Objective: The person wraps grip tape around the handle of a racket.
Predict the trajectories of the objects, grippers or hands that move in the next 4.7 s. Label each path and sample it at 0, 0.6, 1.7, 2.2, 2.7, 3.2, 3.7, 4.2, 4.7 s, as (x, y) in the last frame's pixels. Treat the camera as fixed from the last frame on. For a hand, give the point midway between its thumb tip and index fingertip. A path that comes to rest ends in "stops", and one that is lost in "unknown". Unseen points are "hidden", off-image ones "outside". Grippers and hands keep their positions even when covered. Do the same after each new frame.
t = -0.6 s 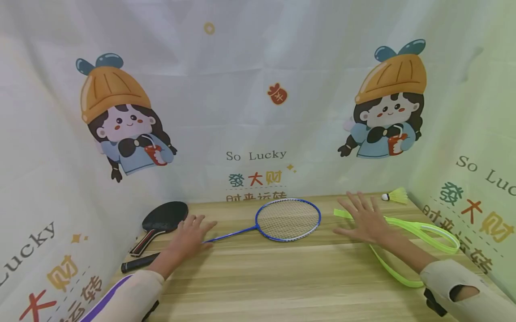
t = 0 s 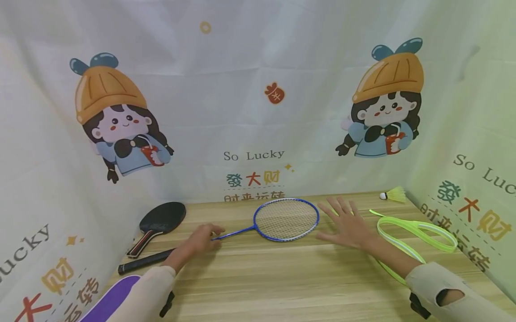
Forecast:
blue badminton racket: (236, 233) (237, 232) (273, 190) (290, 167) (282, 148) (267, 142) (258, 144) (245, 142) (230, 145)
left hand: (220, 231) (221, 231) (255, 198) (270, 185) (266, 187) (260, 202) (256, 200) (249, 195) (246, 194)
right hand: (309, 216) (300, 217) (273, 198) (272, 176) (270, 156) (257, 153) (265, 167) (300, 181) (319, 193)

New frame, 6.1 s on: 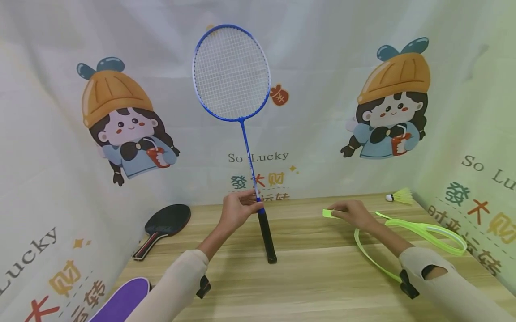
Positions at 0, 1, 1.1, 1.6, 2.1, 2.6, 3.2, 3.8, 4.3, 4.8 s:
blue badminton racket: (247, 144) (248, 143) (247, 143) (247, 143) (246, 144) (247, 144) (254, 144) (251, 144) (250, 146) (234, 151)
neon yellow-green grip tape: (410, 228) (396, 227) (394, 226) (395, 226) (392, 226) (395, 227) stops
left hand: (255, 195) (254, 195) (255, 195) (255, 195) (256, 195) (253, 204) (255, 211) (255, 208) (259, 205) (253, 211)
right hand: (319, 208) (262, 211) (260, 211) (258, 210) (254, 210) (255, 211) (257, 213) (256, 214) (257, 215) (255, 218)

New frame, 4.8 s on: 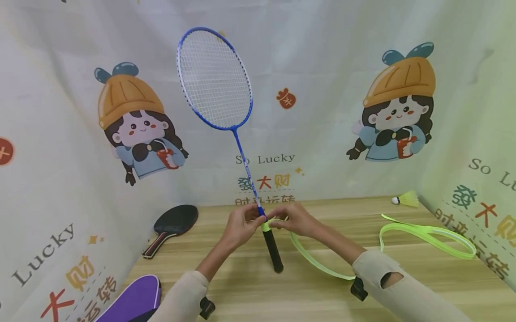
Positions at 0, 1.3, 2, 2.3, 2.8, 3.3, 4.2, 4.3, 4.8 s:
right hand: (261, 218) (262, 222) (265, 219) (267, 225) (261, 224) (263, 225) (258, 227) stops

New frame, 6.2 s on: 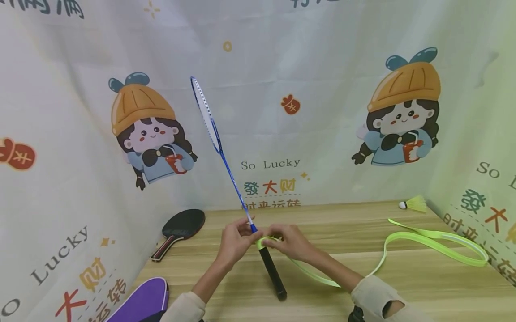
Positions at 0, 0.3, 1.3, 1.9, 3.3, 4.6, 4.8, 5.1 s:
neon yellow-green grip tape: (401, 235) (399, 236) (399, 237) (399, 239) (400, 245) (405, 252) (403, 252) (398, 255)
left hand: (254, 219) (251, 220) (253, 217) (252, 216) (247, 213) stops

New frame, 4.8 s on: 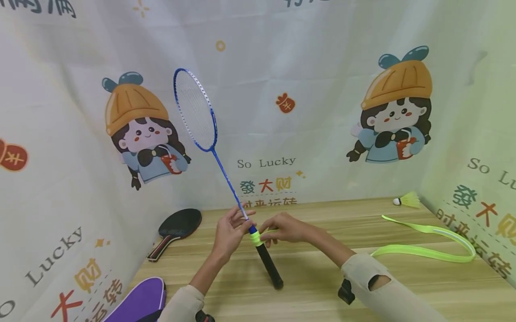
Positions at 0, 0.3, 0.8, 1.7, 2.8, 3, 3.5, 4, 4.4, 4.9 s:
neon yellow-green grip tape: (397, 248) (393, 250) (385, 252) (381, 252) (377, 256) (377, 256) (377, 257) (375, 258) stops
right hand: (253, 233) (251, 234) (251, 233) (247, 238) (245, 241) (247, 239) stops

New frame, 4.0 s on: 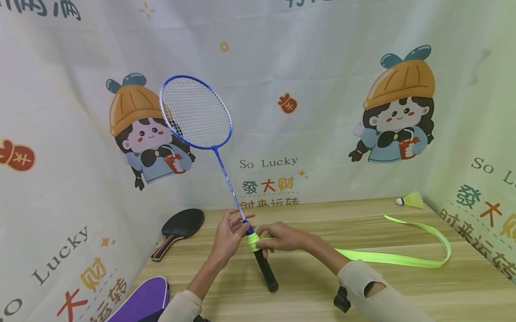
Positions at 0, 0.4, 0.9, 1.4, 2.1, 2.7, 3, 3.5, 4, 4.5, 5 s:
blue badminton racket: (224, 170) (226, 172) (223, 172) (219, 172) (218, 170) (222, 172) (221, 171) (219, 171) (222, 170) (221, 174) (213, 173)
neon yellow-green grip tape: (377, 258) (375, 258) (375, 259) (375, 260) (372, 259) (367, 256) (368, 255) (366, 255) (365, 254) (362, 254) (359, 251)

